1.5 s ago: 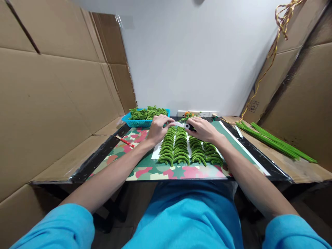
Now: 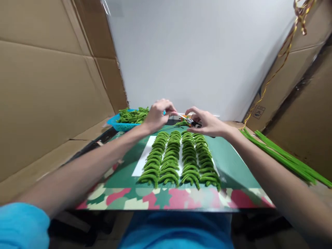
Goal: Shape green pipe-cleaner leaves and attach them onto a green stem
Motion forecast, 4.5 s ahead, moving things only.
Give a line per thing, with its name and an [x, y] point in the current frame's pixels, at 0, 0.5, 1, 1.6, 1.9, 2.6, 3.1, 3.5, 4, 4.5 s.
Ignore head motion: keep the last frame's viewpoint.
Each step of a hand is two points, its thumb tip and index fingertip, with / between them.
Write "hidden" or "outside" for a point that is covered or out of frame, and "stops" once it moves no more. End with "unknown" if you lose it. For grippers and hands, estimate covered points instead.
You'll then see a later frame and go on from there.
black and white scissors: [190, 121] [205, 108] [205, 100] [200, 104] [205, 114] [191, 116] [190, 120] [191, 121] stops
left hand: [177, 112]/[174, 114] [195, 100]/[191, 105] [190, 106]/[192, 100] [188, 108]/[192, 112] [194, 116]/[193, 122] [178, 127]/[185, 121] [176, 131]/[183, 124] [176, 133]/[185, 121] [176, 134]/[185, 122] [176, 135]/[185, 124]
right hand: [186, 128]/[185, 119] [204, 111]/[207, 112] [201, 99]/[205, 106] [202, 90]/[201, 102] [207, 108]/[209, 115] [198, 109]/[194, 119] [194, 116]/[191, 125] [195, 117]/[194, 124] [195, 119]/[193, 126] [195, 120]/[195, 126]

